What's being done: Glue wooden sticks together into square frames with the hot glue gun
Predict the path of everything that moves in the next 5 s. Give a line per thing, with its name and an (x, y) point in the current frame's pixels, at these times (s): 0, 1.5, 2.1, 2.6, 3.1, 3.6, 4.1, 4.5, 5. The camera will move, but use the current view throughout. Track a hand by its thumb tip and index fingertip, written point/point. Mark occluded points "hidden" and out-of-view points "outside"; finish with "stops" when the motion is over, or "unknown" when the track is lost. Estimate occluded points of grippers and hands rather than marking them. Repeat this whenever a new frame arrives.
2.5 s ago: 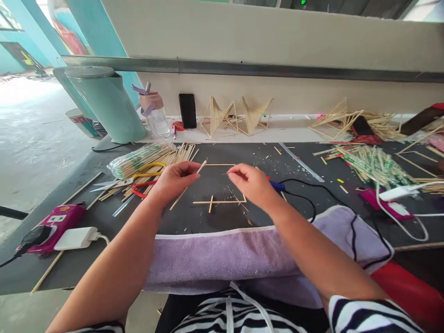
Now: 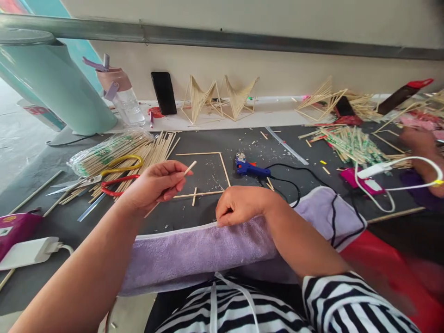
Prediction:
long wooden stick: (171, 189) (171, 186) (172, 187) (172, 187) (173, 188) (173, 188) (173, 188) (173, 189) (158, 180)
blue hot glue gun: (251, 169) (224, 167) (226, 166) (226, 167) (226, 167) (225, 167) (228, 163) (228, 163) (250, 161)
left hand: (187, 176)/(190, 175) (188, 170)/(190, 164) (189, 171)/(192, 166) (189, 173)/(191, 166) (189, 173)/(193, 167) (190, 174)/(193, 167) (189, 173)/(193, 167) (188, 176)/(194, 169) (172, 163)/(175, 157)
right hand: (223, 221)/(235, 225) (219, 176)/(224, 176) (216, 178)/(224, 175) (215, 179)/(224, 176) (215, 179)/(226, 175) (215, 179)/(225, 175) (218, 175)/(227, 172) (219, 172)/(229, 170) (252, 168)/(256, 156)

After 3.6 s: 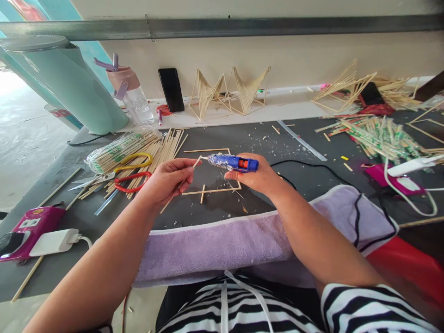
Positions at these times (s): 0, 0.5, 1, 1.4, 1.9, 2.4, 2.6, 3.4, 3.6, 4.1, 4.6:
long wooden stick: (180, 185) (180, 185) (181, 186) (165, 177) (166, 178) (173, 177) (173, 175) (178, 173) stops
blue hot glue gun: (234, 164) (237, 159) (236, 159) (261, 157) (269, 160) stops
three-sided wooden stick frame: (207, 150) (207, 150) (207, 150) (207, 150) (197, 150) (199, 150) stops
left hand: (197, 170)/(200, 164) (196, 170)/(200, 164) (195, 172)/(201, 166) (179, 160)/(182, 153) (179, 160)/(180, 159) (181, 159)/(179, 156) (182, 158)/(177, 151) (187, 159)/(181, 151) stops
right hand: (223, 176)/(233, 172) (226, 171)/(235, 169) (227, 168)/(238, 166) (263, 164)/(267, 151) (205, 149)/(200, 149) stops

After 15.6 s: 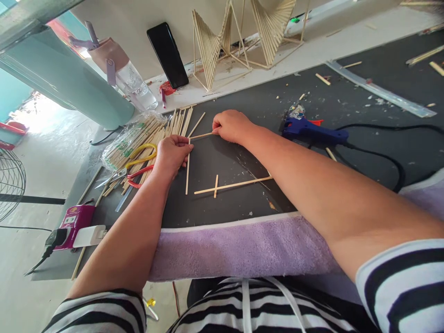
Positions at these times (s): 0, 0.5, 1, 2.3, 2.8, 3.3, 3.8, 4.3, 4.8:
left hand: (194, 147)/(189, 142) (195, 147)/(191, 142) (194, 149)/(191, 143) (192, 150)/(189, 148) (191, 149)/(190, 151) (192, 149)/(190, 151) (192, 149)/(190, 147) stops

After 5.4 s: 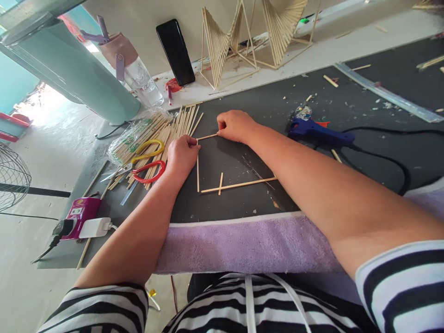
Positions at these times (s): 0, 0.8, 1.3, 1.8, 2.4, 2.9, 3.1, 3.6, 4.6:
left hand: (198, 147)/(197, 144) (200, 148)/(198, 140) (200, 148)/(198, 140) (199, 147)/(201, 138) (199, 148)/(201, 139) (197, 148)/(195, 134) (198, 148)/(196, 138) (198, 149)/(198, 142) (198, 148)/(198, 142)
right hand: (220, 133)/(220, 132) (221, 133)/(220, 132) (221, 134)/(219, 132) (221, 133)/(220, 132) (217, 135)/(208, 134) (220, 136)/(206, 140) (218, 136)/(208, 142) (221, 136)/(206, 141) (219, 136)/(210, 142)

